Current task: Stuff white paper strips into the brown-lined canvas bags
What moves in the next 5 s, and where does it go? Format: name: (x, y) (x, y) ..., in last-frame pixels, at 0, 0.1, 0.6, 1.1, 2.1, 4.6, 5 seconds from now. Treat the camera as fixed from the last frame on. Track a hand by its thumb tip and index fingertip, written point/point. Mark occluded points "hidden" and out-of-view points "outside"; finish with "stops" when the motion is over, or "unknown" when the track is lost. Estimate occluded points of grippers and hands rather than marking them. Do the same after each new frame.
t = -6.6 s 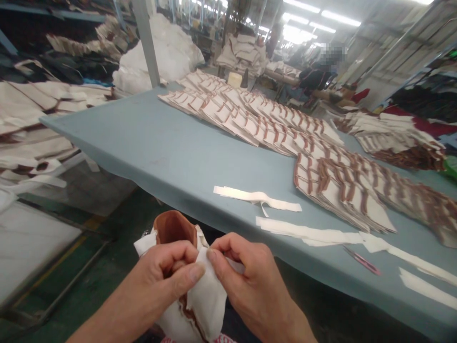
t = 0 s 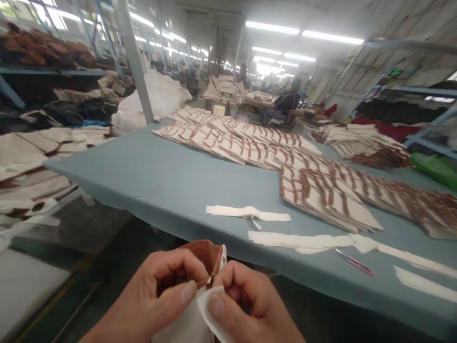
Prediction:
brown-lined canvas bag: (194, 310) (197, 301) (158, 317) outside (169, 261) (195, 285) (232, 296)
white paper strip: (208, 309) (210, 296) outside (174, 317) (209, 272) (225, 284) (243, 289)
left hand: (201, 284)/(198, 300) (203, 274)/(200, 287) (163, 297)/(159, 305) outside (157, 268)/(153, 265) (173, 260)/(167, 272) (205, 281)/(225, 271)
right hand: (205, 301)/(209, 308) (209, 287)/(210, 303) outside unknown

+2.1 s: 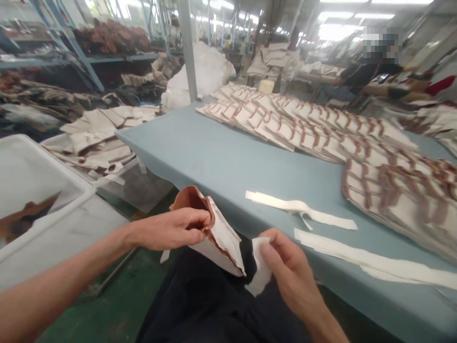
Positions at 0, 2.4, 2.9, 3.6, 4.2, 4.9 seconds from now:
brown-lined canvas bag: (213, 238) (249, 278) (307, 315) (295, 319) (277, 314) (271, 298)
white paper strip: (260, 265) (297, 295) (339, 319) (310, 304) (289, 293) (290, 264)
left hand: (201, 242)/(197, 238) (222, 240)/(213, 250) (260, 276)/(286, 273) (279, 291)/(275, 299) (262, 278)/(259, 287) (266, 264)/(255, 278)
right hand: (259, 238)/(258, 255) (285, 290)/(302, 297) (350, 335)/(347, 324) (314, 308)/(317, 311) (286, 289)/(297, 302) (291, 252)/(289, 267)

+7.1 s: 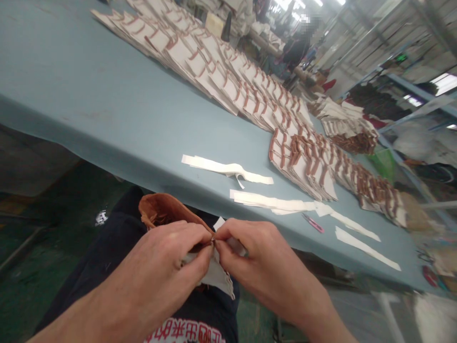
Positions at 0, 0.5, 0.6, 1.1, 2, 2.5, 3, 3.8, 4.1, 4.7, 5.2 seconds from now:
brown-lined canvas bag: (208, 267) (198, 264) (199, 263) (196, 266) (199, 264) (198, 266) (194, 278) (193, 265) (194, 267) (190, 265) (187, 264)
white paper strip: (221, 225) (219, 237) (220, 237) (216, 237) (217, 237) (214, 230) (217, 250) (210, 239) (207, 239) (200, 236) (203, 238)
left hand: (205, 244)/(208, 262) (191, 244)/(193, 256) (188, 247)/(191, 258) (195, 239)/(186, 260) (195, 241)/(185, 263) (197, 243)/(198, 262) (197, 253)/(189, 269) (186, 248)/(186, 262) (186, 243)/(177, 263) (174, 244)/(166, 261) (177, 243)/(168, 265)
right hand: (224, 247)/(221, 259) (204, 243)/(208, 250) (204, 245)/(206, 251) (204, 244)/(207, 253) (200, 239)/(206, 248) (205, 245)/(211, 255) (206, 255)/(209, 260) (199, 247)/(201, 253) (196, 248)/(199, 256) (187, 249)/(189, 253) (188, 246)/(191, 254)

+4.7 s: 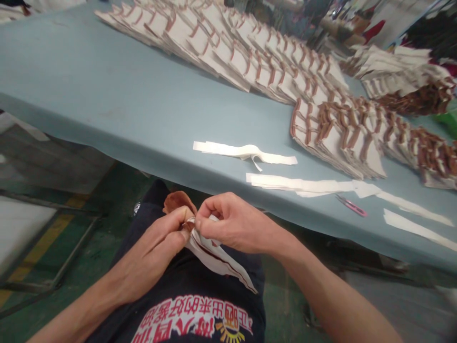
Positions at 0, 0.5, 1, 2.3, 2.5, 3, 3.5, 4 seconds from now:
white paper strip: (213, 219) (216, 222) (219, 221) (218, 229) (219, 228) (217, 230) (214, 227) (215, 220)
left hand: (187, 228)/(182, 243) (191, 227)/(185, 247) (193, 230)/(186, 251) (193, 237)/(191, 248) (194, 239)/(193, 249) (193, 238)/(190, 250) (194, 232)/(189, 248) (193, 226)/(188, 241)
right hand: (201, 232)/(203, 236) (202, 230)/(205, 237) (203, 231)/(209, 237) (208, 235)/(211, 245) (210, 238)/(212, 249) (211, 240)/(212, 247) (206, 239)/(205, 246) (201, 228)/(208, 238)

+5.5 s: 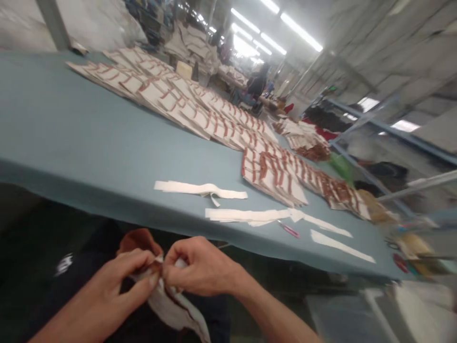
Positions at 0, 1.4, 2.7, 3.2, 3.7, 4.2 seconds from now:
brown-lined canvas bag: (163, 297) (150, 299) (135, 264) (143, 286) (140, 282) (133, 282)
white paper strip: (180, 264) (178, 271) (161, 282) (169, 279) (171, 289) (160, 309)
right hand: (160, 283)/(162, 285) (155, 283)/(163, 284) (139, 280)/(153, 295) (152, 283)/(158, 295) (176, 279)/(168, 280) (160, 300)/(161, 277)

